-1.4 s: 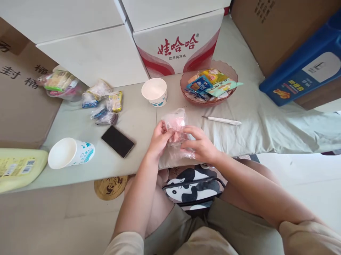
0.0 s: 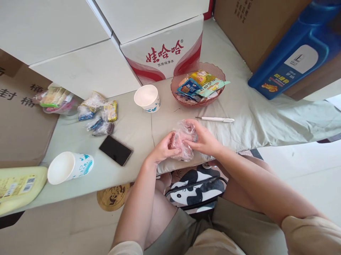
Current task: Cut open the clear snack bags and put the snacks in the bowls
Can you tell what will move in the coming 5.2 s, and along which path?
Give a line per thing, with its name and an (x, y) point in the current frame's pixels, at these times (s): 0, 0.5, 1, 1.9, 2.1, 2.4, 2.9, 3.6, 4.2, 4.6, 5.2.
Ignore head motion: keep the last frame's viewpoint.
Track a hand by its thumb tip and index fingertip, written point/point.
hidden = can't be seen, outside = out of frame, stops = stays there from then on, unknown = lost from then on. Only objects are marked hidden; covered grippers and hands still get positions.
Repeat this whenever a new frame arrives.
clear plastic snack bag: (183, 140) (185, 138) (180, 137) (179, 137) (180, 138) (180, 137) (175, 134) (150, 131) (154, 132) (159, 135) (161, 134)
pink sausage snacks: (181, 144) (182, 140) (180, 138) (179, 138) (179, 139) (179, 138) (175, 135) (150, 131) (154, 131) (160, 136) (162, 135)
white utility knife: (216, 119) (216, 119) (216, 119) (216, 119) (216, 119) (216, 119) (216, 119) (216, 119) (216, 119) (213, 118) (173, 137)
left hand: (183, 151)/(183, 136) (185, 146)/(180, 133) (184, 145)/(171, 124) (182, 141)/(174, 125) (182, 141)/(175, 125) (183, 141)/(178, 127) (177, 139)/(171, 126) (120, 132)/(113, 126) (156, 129)/(152, 120) (161, 147)/(158, 130) (159, 134)/(154, 129)
right hand: (184, 141)/(181, 126) (187, 131)/(181, 131) (181, 148)/(175, 128) (183, 140)/(176, 129) (183, 140)/(177, 129) (185, 140)/(177, 129) (184, 137)/(180, 127) (181, 139)/(177, 134) (185, 136)/(178, 131) (215, 121)/(212, 117) (175, 138)/(175, 143)

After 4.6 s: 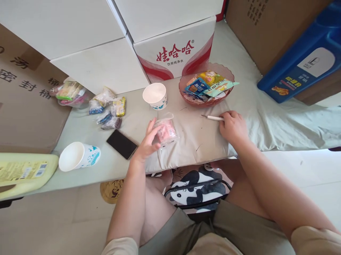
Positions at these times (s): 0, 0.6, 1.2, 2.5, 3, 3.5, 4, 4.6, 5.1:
clear plastic snack bag: (166, 131) (167, 131) (167, 139) (173, 131) (171, 138) (172, 142) (172, 144) (160, 141) (159, 134)
pink sausage snacks: (166, 132) (168, 132) (168, 139) (178, 129) (178, 131) (184, 136) (195, 136) (198, 75) (194, 79)
white utility knife: (220, 119) (179, 134) (192, 147) (214, 120) stops
left hand: (166, 143)/(164, 127) (165, 131)/(161, 126) (164, 136)/(162, 134) (156, 132)/(157, 131) (155, 137)/(155, 135) (171, 135)/(171, 139) (155, 127)/(156, 129) (152, 123)/(152, 128) (155, 119)/(155, 124)
right hand: (221, 121)/(219, 118) (180, 135)/(180, 140) (191, 147)/(193, 154) (199, 132)/(193, 124) (192, 144)/(190, 144) (186, 144)/(178, 131) (187, 142)/(184, 129) (174, 86)/(178, 84) (179, 82)/(172, 77)

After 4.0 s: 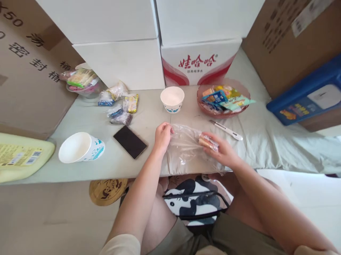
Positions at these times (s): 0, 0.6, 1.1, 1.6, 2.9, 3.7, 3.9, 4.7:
clear plastic snack bag: (191, 147) (190, 144) (192, 139) (190, 140) (195, 141) (192, 139) (195, 139) (195, 141)
pink sausage snacks: (208, 143) (226, 85) (212, 88) stops
left hand: (170, 128)/(171, 130) (168, 124)/(168, 129) (171, 120)/(171, 125) (167, 125)/(163, 118) (177, 165)/(180, 146) (169, 142)/(165, 133) (169, 139)/(163, 131) (171, 138)/(172, 140)
right hand: (202, 147)/(199, 134) (206, 92)/(207, 90) (204, 89)/(198, 83) (202, 155)/(193, 146) (213, 144)/(212, 147) (215, 143)/(214, 151) (223, 131)/(221, 142) (218, 135)/(217, 140)

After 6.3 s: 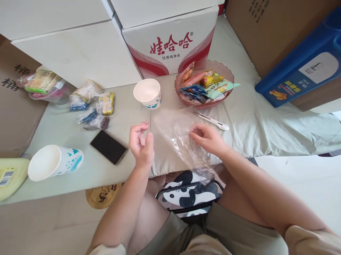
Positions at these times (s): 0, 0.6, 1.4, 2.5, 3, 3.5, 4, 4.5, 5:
clear plastic snack bag: (178, 140) (177, 138) (177, 140) (183, 149) (181, 138) (177, 138) (180, 143) (187, 121) (173, 133)
left hand: (154, 132)/(148, 126) (172, 138)/(172, 134) (162, 132)/(163, 139) (171, 138)/(164, 144) (173, 138)/(170, 137) (169, 132)/(166, 132) (160, 133)/(161, 137) (187, 132)/(183, 126) (178, 129)/(176, 126)
right hand: (188, 135)/(190, 136) (190, 138)/(185, 134) (191, 130)/(186, 132) (186, 138)/(190, 123) (190, 133)/(195, 119) (184, 139)/(186, 136) (197, 130)/(197, 137) (195, 133)/(201, 134) (183, 137)/(183, 128)

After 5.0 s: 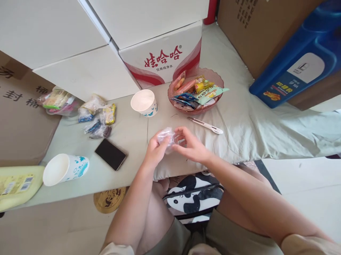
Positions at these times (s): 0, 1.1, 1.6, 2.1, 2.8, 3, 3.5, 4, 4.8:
yellow snacks in clear bag: (109, 114) (109, 114) (110, 115) (118, 113) (170, 143) (174, 141) (164, 138) (167, 141) (161, 131)
right hand: (175, 144)/(176, 135) (165, 150)/(157, 152) (167, 150)/(164, 152) (163, 150)/(161, 151) (172, 137)/(168, 136) (175, 139)/(173, 133) (179, 143)/(172, 131) (175, 147)/(174, 146) (190, 135)/(186, 129)

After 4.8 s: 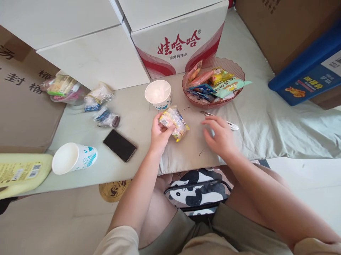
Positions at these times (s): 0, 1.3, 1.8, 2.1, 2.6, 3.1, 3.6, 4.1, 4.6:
white utility knife: (221, 121) (196, 131) (198, 133) (197, 136) (198, 134) (199, 130) (200, 129) (203, 126) hidden
yellow snacks in clear bag: (174, 123) (185, 126) (186, 127) (182, 125) (176, 120) (180, 122) (181, 123) (183, 125) (195, 132)
left hand: (178, 125)/(165, 115) (189, 131)/(179, 117) (193, 136)/(182, 117) (189, 130)/(176, 115) (179, 122)/(166, 113) (184, 125)/(171, 114) (185, 126)/(172, 114) (187, 129)/(177, 116) (194, 138)/(188, 119)
right hand: (204, 129)/(199, 123) (192, 128)/(190, 133) (194, 129)/(192, 135) (194, 135)/(195, 141) (196, 134)/(198, 141) (201, 134)/(198, 132) (203, 133)/(200, 132) (199, 132)/(197, 123) (201, 136)/(196, 117)

